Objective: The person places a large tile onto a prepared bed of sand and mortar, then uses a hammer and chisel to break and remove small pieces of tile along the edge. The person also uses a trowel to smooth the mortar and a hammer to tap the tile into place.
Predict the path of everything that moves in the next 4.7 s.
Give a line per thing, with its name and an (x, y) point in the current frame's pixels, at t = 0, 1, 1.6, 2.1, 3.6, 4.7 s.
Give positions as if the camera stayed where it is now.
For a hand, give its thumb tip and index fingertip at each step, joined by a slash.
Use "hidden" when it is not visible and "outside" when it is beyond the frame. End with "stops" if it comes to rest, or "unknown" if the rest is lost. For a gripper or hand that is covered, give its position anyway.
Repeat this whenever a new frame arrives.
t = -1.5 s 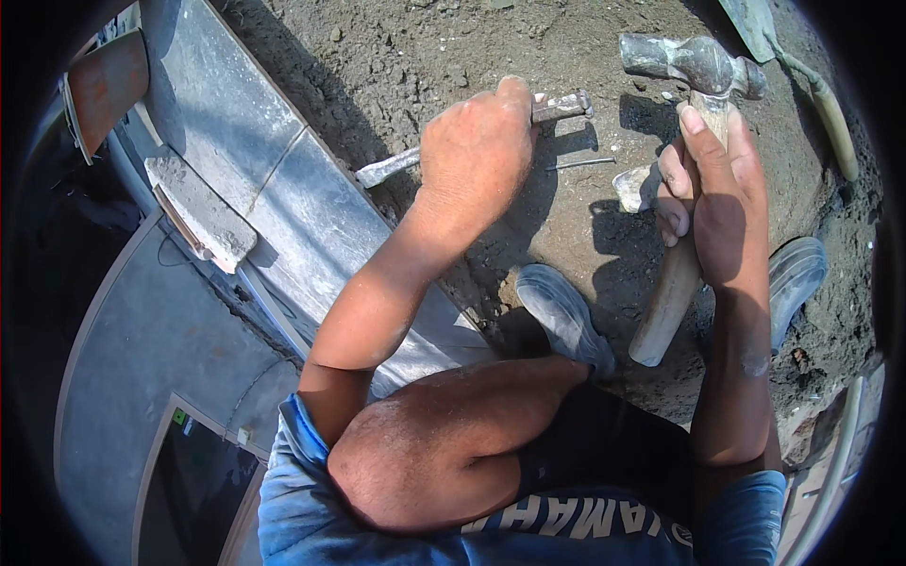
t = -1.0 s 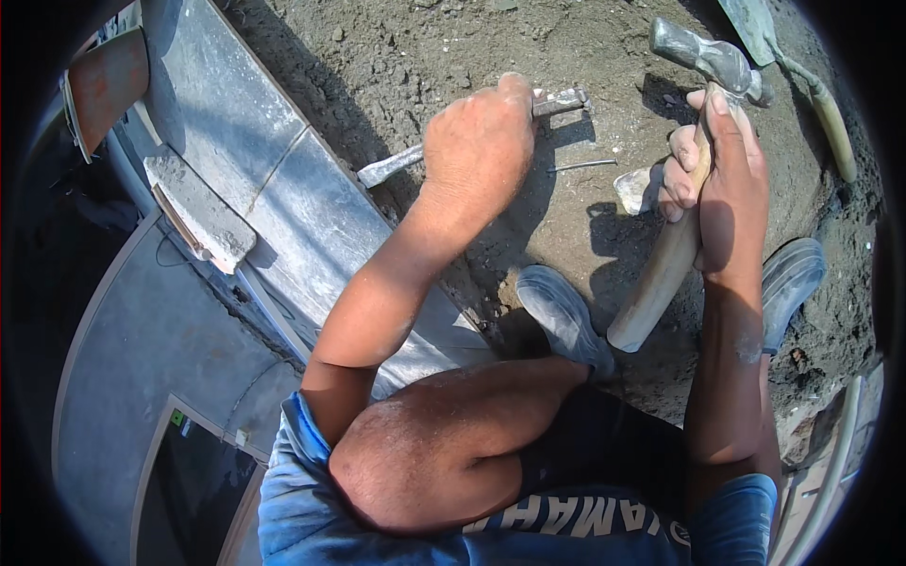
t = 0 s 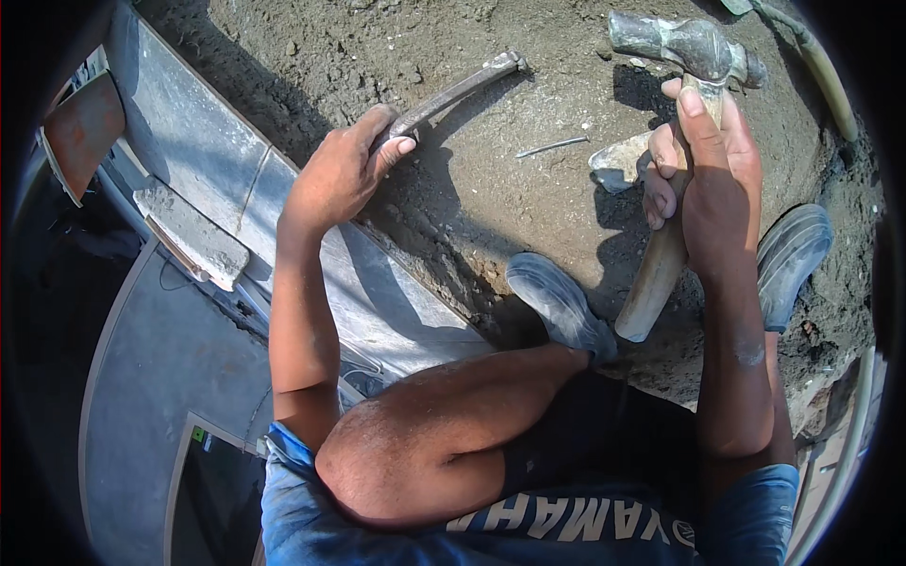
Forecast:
wooden-handled ball-peen hammer: (694, 139) (648, 127) (573, 89) (651, 88) (775, 186) (723, 277)
steel chisel: (418, 116) (403, 122) (419, 123) (412, 122) (493, 191) (490, 202)
left hand: (414, 141)/(389, 122) (411, 160)/(412, 149) (416, 163)/(408, 155) (408, 168)/(405, 155) (486, 206)/(462, 198) (491, 203)/(464, 206)
right hand: (679, 86)/(664, 107) (608, 59)/(591, 38) (523, 9)/outside outside (776, 130)/(740, 105) (734, 239)/(717, 213)

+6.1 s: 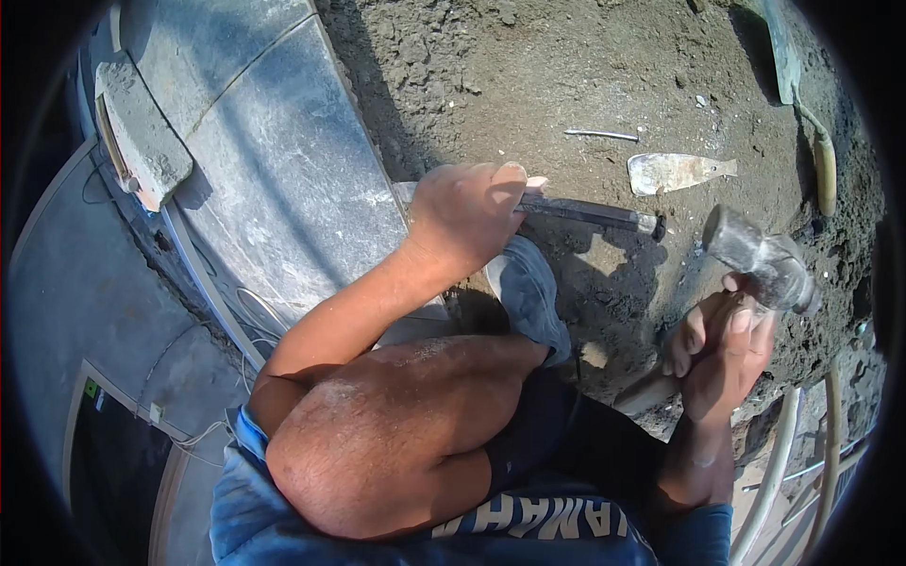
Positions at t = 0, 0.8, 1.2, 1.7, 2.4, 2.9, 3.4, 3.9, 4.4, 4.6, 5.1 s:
wooden-handled ball-peen hammer: (731, 314) (728, 308) (796, 338) (791, 336) (730, 315) (752, 323) (760, 278) (658, 283) (714, 275) (722, 280) (773, 299)
steel chisel: (531, 204) (522, 200) (531, 234) (526, 216) (515, 220) (513, 273) (514, 195) (509, 199) (513, 186) (499, 186) (521, 221)
left hand: (517, 214)/(514, 197) (515, 199)/(500, 194) (511, 241)/(528, 220) (510, 221)/(505, 207) (501, 210)/(495, 203) (527, 237)/(492, 248) (514, 184)/(493, 189) (511, 179)/(485, 189) (524, 170)/(487, 181) (508, 171)/(482, 177) (534, 198)/(499, 209)
right hand: (763, 307)/(743, 267) (752, 279)/(733, 265) (832, 324)/(817, 290) (809, 315)/(794, 295) (720, 291)/(725, 294) (731, 291)/(742, 291) (742, 250)/(747, 248) (653, 272)/(663, 265) (679, 264)/(685, 257) (701, 263)/(709, 263) (771, 266)/(767, 265)

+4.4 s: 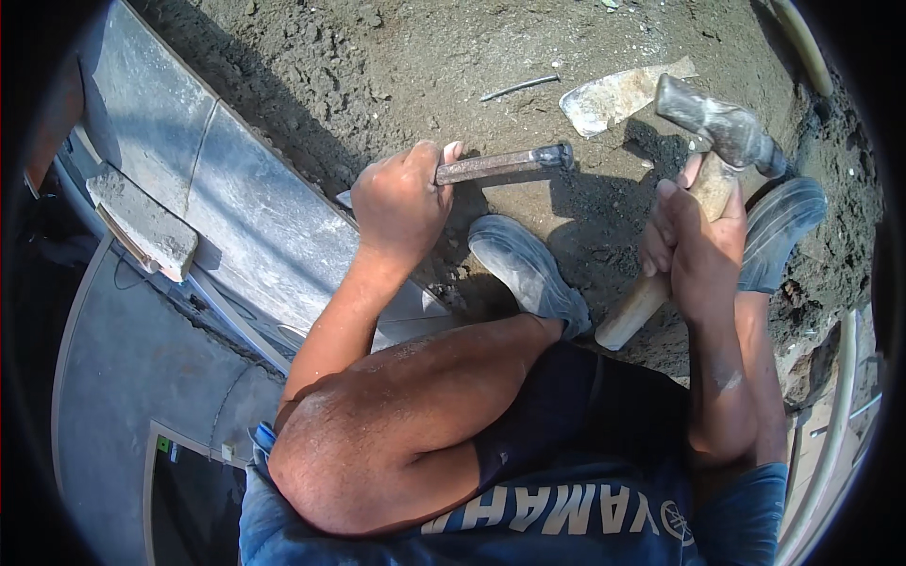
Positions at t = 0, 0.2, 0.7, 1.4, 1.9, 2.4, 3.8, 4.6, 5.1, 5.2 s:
wooden-handled ball-peen hammer: (701, 201) (712, 205) (787, 211) (809, 233) (727, 283) (693, 313) (828, 361) (777, 364) (791, 393) (652, 355)
steel chisel: (453, 173) (444, 176) (474, 204) (504, 234) (507, 232) (499, 234) (511, 264) (504, 269) stops
left hand: (459, 153)/(427, 177) (447, 159)/(423, 174) (479, 176)/(448, 199) (505, 236)/(490, 223) (503, 243)/(493, 221) (501, 234)/(492, 222) (504, 276)/(492, 256) (513, 270)/(495, 259) (503, 279)/(500, 253) (503, 278)/(493, 256)
right hand: (651, 199)/(659, 189) (676, 191)/(689, 188) (769, 171)/(765, 171) (793, 199)/(795, 191) (698, 273)/(715, 266) (691, 333)/(704, 329) (827, 351)/(835, 344) (742, 359)/(754, 356) (752, 376)/(763, 374) (652, 364)/(668, 358)

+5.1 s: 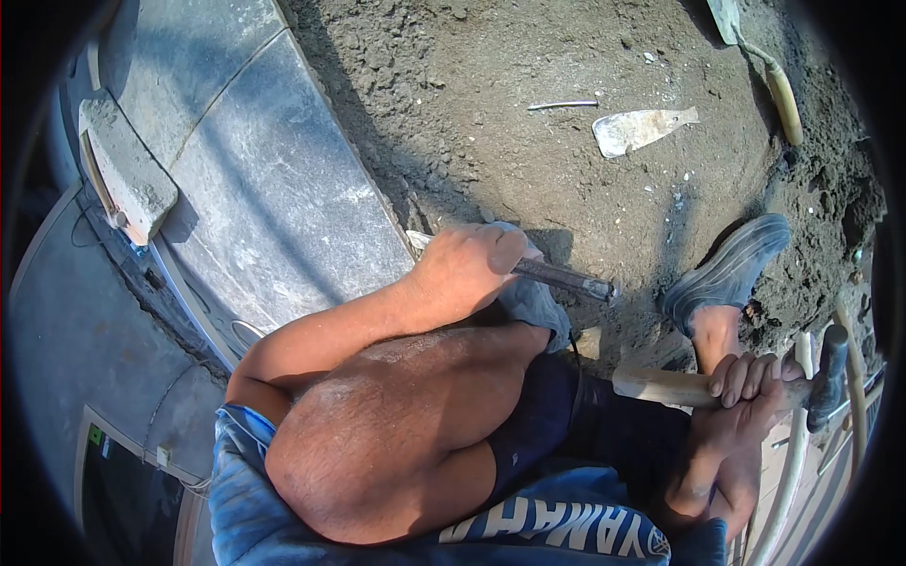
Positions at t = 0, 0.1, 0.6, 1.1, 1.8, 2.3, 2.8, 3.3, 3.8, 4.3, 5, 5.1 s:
wooden-handled ball-peen hammer: (764, 389) (639, 365) (701, 365) (632, 371) (756, 190) (739, 100) (735, 74) stops
steel chisel: (515, 263) (516, 265) (509, 271) (509, 265) (540, 272) (229, 141) (249, 146) (296, 137) (342, 109) (297, 109) (391, 351) (375, 378)
lump of hardened mortar: hidden hidden hidden hidden (429, 205) (429, 205) (433, 212) (516, 180) (774, 116) hidden hidden hidden
left hand: (514, 279)/(517, 253) (514, 279)/(511, 255) (522, 265)/(503, 257) (518, 266)/(498, 258) (553, 280)/(531, 268) (267, 109)/(261, 150) (285, 120)/(283, 170) (307, 126)/(299, 153) (343, 125)/(324, 128) (309, 112)/(299, 130) (418, 358)/(395, 364) (403, 382)/(381, 388)
right hand: (744, 357)/(751, 358) (655, 359)/(667, 354) (685, 345)/(696, 348) (616, 361)/(617, 363) (725, 187)/(734, 181) (662, 124)/(655, 82) (441, 241)/(429, 231) (510, 222)/(513, 168) (781, 156)/(781, 104) (691, 216)/(696, 164) (630, 52)/(617, 1) (650, 63)/(642, 23)

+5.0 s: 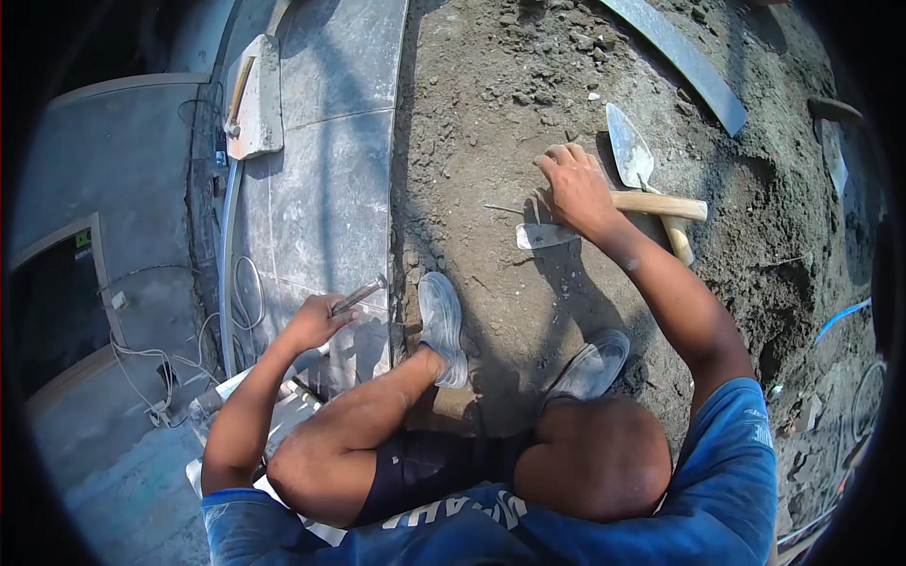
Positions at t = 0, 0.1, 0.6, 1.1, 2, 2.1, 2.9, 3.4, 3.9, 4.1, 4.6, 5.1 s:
wooden-handled ball-peen hammer: (623, 201) (623, 201) (619, 211) (638, 292) (642, 290) (642, 290) (642, 290) (642, 290) (642, 290) (642, 290) (642, 290) hidden
steel chisel: (343, 304) (323, 317) (297, 292) (336, 231) stops
flat metal scraper blade: (545, 235) (545, 235) (545, 235) (545, 235) (545, 235) (545, 235) (545, 235) (545, 235) (549, 239) (528, 241) (405, 240) (390, 250)
left hand: (355, 315)/(339, 318) (338, 328)/(322, 330) (316, 300)/(298, 307) (351, 236)/(336, 239) (382, 237)/(365, 208) (386, 234)/(369, 205) (380, 233)/(364, 204) (384, 235)/(366, 204) (387, 234)/(368, 203) (383, 210)/(374, 184) (374, 106)/(369, 78) (364, 106)/(360, 77)
right hand: (541, 181)/(543, 152) (556, 191)/(558, 166) (622, 212)/(621, 202) (635, 301)/(640, 271) (413, 297)/(410, 263) (419, 299)/(411, 264) (411, 219)/(406, 183) (421, 209)/(420, 176) (552, 250)/(567, 228) (536, 246)/(541, 236) (399, 245)/(410, 243) (392, 255)/(400, 255)

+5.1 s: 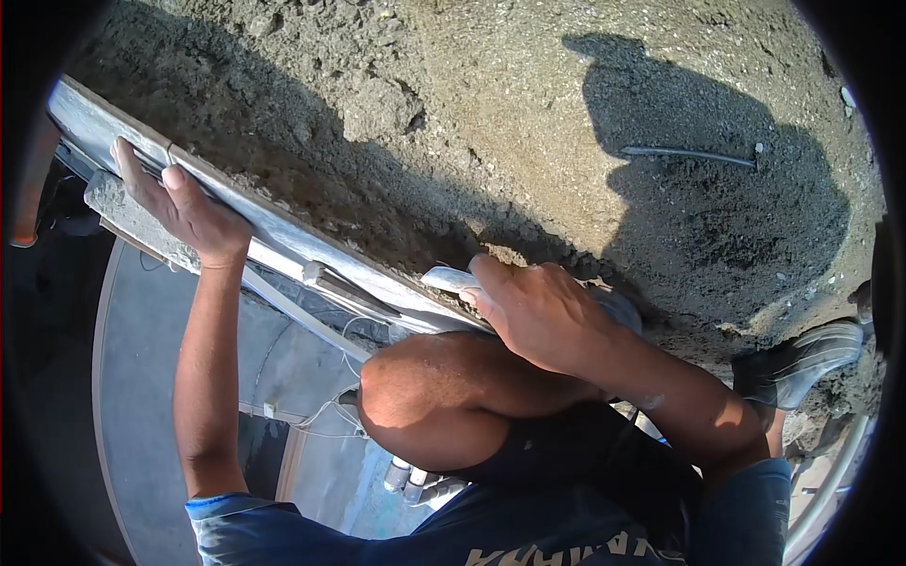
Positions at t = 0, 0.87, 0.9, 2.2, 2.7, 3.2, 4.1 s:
flat metal scraper blade: (467, 284) (396, 249) (397, 250) (369, 221) (343, 177) (282, 161) (252, 118)
left hand: (168, 168)/(128, 138) (168, 167)/(129, 138) (172, 167)/(130, 140) (188, 170)/(135, 138) (189, 163)/(137, 138) (192, 166)/(136, 140) (188, 156)/(136, 130)
right hand: (475, 296)/(489, 281) (421, 273)/(434, 257) (420, 267)/(433, 251) (388, 237)/(396, 219) (352, 201)/(372, 175) (299, 186)/(318, 150) (267, 122)/(295, 98)

